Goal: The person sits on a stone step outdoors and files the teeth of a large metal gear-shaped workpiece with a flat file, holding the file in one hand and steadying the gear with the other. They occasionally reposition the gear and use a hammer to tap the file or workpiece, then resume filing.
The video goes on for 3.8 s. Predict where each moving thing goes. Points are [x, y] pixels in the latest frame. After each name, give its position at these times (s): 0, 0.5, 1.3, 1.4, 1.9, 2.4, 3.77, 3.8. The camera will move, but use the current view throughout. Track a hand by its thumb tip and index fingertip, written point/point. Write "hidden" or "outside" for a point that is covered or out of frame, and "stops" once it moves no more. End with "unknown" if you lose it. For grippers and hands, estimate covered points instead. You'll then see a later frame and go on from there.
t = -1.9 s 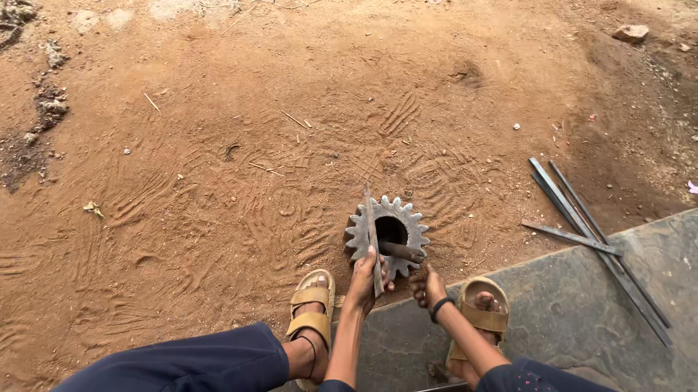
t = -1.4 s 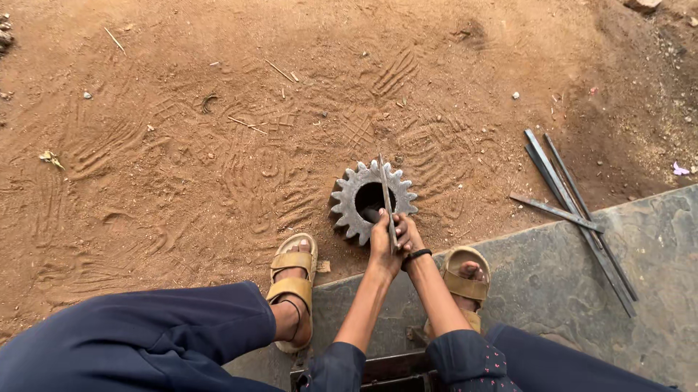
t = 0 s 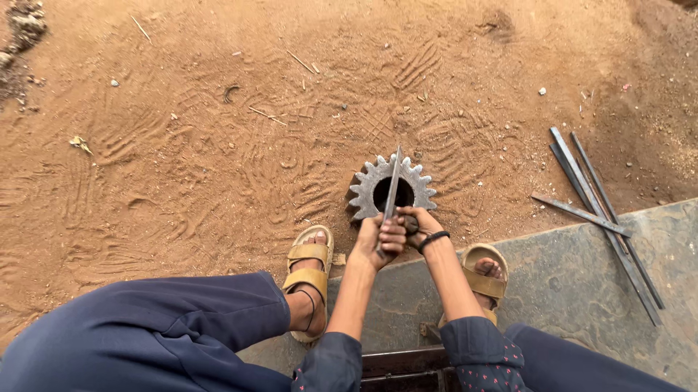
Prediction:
flat metal bar: [392, 196] [386, 194] [383, 180] [384, 182] [384, 185] [380, 192] [371, 221] [370, 223]
hammer with dark handle: [409, 223] [479, 221] [416, 213] [424, 216] [418, 200] [410, 206] [424, 196] [413, 194]
left hand: [386, 187]/[408, 205] [380, 209]/[387, 231] [371, 214]/[369, 227] [374, 217]/[372, 232] [375, 226]/[377, 248] [368, 239]/[370, 255] [352, 271]/[350, 294] [353, 271]/[351, 295]
right hand: [390, 199]/[386, 204] [504, 262]/[490, 256] [421, 228]/[423, 246] [426, 233]/[431, 248] [416, 212]/[416, 224] [411, 219]/[410, 231] [415, 202]/[421, 216] [407, 201]/[415, 212]

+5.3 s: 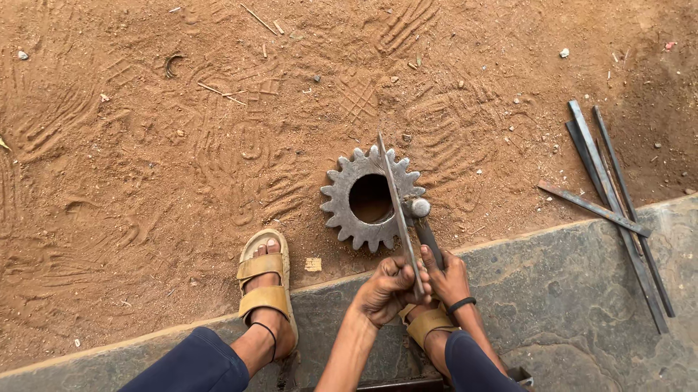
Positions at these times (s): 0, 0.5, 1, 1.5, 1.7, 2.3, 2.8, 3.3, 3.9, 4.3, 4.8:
flat metal bar: [397, 207] [399, 205] [398, 204] [374, 180] [375, 178] [381, 185] [383, 183] [382, 196] [387, 226] [394, 224] [381, 234]
hammer with dark handle: [424, 232] [425, 235] [424, 235] [423, 231] [425, 231] [427, 233] [439, 225] [432, 194] [424, 192] [471, 213] [492, 207]
left hand: [407, 270]/[421, 266] [405, 250]/[421, 246] [406, 250]/[420, 251] [374, 247]/[363, 275] [370, 245]/[359, 255] [372, 251]/[360, 259] [376, 262]/[358, 259] [376, 272]/[361, 274] [369, 287]/[359, 292] [366, 299]/[357, 304] [355, 307]/[344, 309]
right hand: [421, 246]/[426, 259] [427, 264]/[428, 251] [421, 259]/[428, 254] [419, 246]/[429, 259] [420, 246]/[430, 257] [423, 248]/[435, 262] [422, 243]/[433, 246] [419, 211]/[427, 226] [421, 209]/[423, 229] [458, 236]/[451, 249] [478, 238]/[465, 242]

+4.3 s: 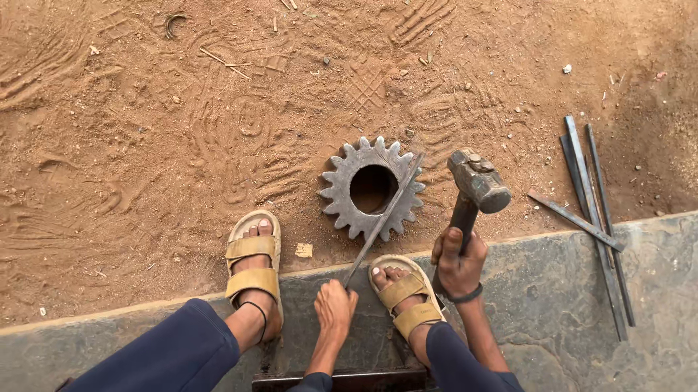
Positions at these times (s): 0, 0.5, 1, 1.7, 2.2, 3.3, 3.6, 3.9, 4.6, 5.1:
flat metal bar: [385, 217] [370, 226] [370, 229] [387, 179] [391, 172] [394, 168] [393, 170] [389, 179] [386, 200] [372, 209]
hammer with dark handle: [467, 212] [487, 209] [461, 196] [449, 216] [399, 221] [408, 254] [414, 259] [440, 244] [414, 213] [409, 200]
left hand: [350, 289]/[341, 293] [339, 295]/[328, 297] [341, 301]/[328, 300] [375, 241]/[361, 244] [372, 241]/[361, 247] [376, 243]/[365, 246] [374, 244]/[364, 248] [371, 252]/[358, 253] [368, 273]/[353, 273] [354, 286]/[342, 287]
right hand: [453, 234]/[443, 246] [472, 237]/[457, 241] [453, 220]/[445, 238] [446, 235]/[437, 256] [399, 237]/[411, 260] [410, 272]/[418, 284] [411, 276]/[416, 281] [433, 268]/[433, 278] [409, 224]/[421, 248] [404, 215]/[416, 232]

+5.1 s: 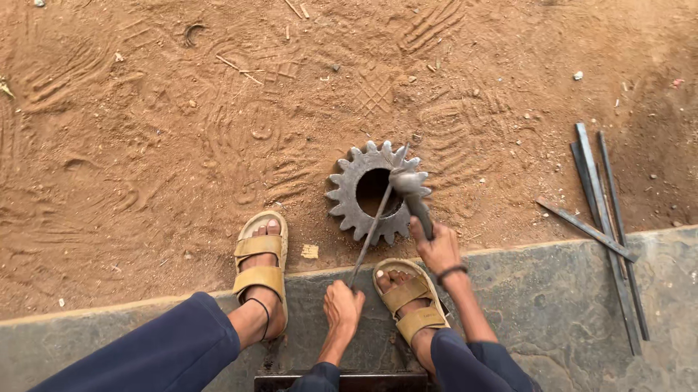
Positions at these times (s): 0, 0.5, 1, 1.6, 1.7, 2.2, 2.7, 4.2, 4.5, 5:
flat metal bar: [380, 213] [366, 199] [379, 216] [397, 212] [397, 211] [400, 210] [401, 210] [392, 198] [386, 202] [365, 180]
hammer with dark handle: [416, 205] [435, 219] [422, 225] [423, 230] [423, 231] [425, 233] [425, 233] [426, 237] [425, 236] [422, 231]
left hand: [360, 289]/[348, 290] [362, 263]/[354, 263] [390, 283]/[397, 276] [405, 258]/[403, 252] [404, 257]/[402, 252] [407, 249]/[408, 246] [409, 246]/[410, 244] [391, 222]/[409, 235] [391, 246]/[405, 252] [363, 245]/[359, 261]
right hand: [410, 220]/[422, 236] [434, 236]/[431, 261] [421, 241]/[420, 266] [420, 244]/[423, 271] [420, 247]/[421, 272] [422, 250]/[422, 269] [420, 254]/[420, 263] [422, 252]/[419, 276] [421, 253]/[421, 278] [417, 246]/[418, 268]

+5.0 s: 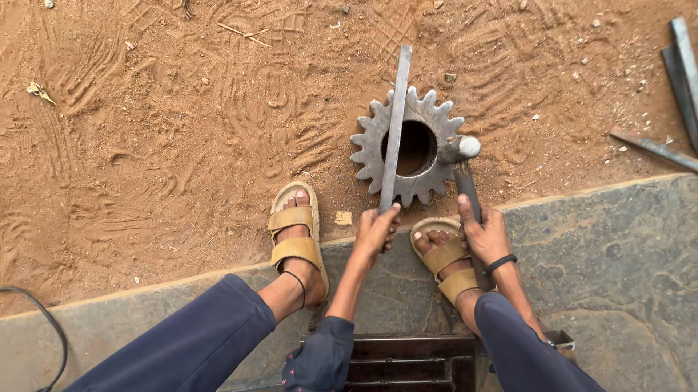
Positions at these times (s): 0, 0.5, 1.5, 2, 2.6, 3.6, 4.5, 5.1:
flat metal bar: [395, 133] [410, 131] [415, 144] [413, 161] [396, 186] [419, 167] [432, 151] [410, 134]
hammer with dark handle: [465, 182] [462, 189] [470, 159] [453, 177] [448, 172] [468, 179] stops
left hand: [399, 204]/[398, 221] [412, 210]/[400, 216] [413, 226]/[404, 229] [401, 239]/[391, 240] [383, 259]/[373, 262] [416, 229]/[427, 232] [434, 195]/[450, 193] [402, 202]/[398, 226]
right hand: [460, 199]/[463, 222] [463, 209]/[472, 227] [465, 189]/[468, 210] [449, 201]/[463, 208] [438, 192]/[445, 192] [461, 192]/[471, 216] [457, 199]/[465, 207] [457, 195]/[466, 213]

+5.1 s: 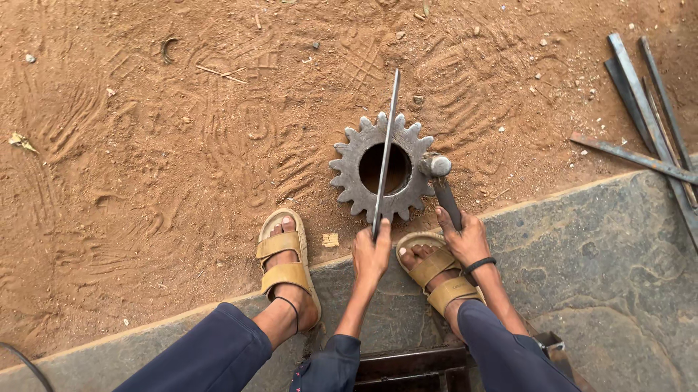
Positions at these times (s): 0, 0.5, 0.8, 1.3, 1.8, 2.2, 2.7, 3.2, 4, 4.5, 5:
flat metal bar: [386, 155] [394, 176] [399, 178] [399, 176] [395, 176] [395, 178] [394, 180] [394, 193] [410, 196] [423, 187] [431, 181]
hammer with dark handle: [443, 192] [446, 191] [447, 192] [473, 172] [447, 162] [437, 157] [442, 186] [445, 190] [447, 193] [446, 194] [450, 200]
left hand: [385, 219]/[384, 243] [387, 244]/[378, 254] [386, 249]/[373, 244] [387, 234]/[385, 252] [384, 234]/[382, 249] [382, 236]/[379, 255] [379, 258]/[374, 261] [382, 268]/[389, 264] [406, 286]/[421, 264] [429, 253]/[446, 251] [446, 238]/[464, 236]
right hand: [435, 208]/[447, 225] [437, 207]/[446, 224] [438, 207]/[446, 224] [469, 199]/[460, 216] [446, 180]/[451, 202] [435, 175]/[438, 192] [440, 204]/[454, 225] [442, 205]/[450, 228] [441, 207]/[450, 229] [441, 208]/[447, 226] [445, 220]/[447, 221]

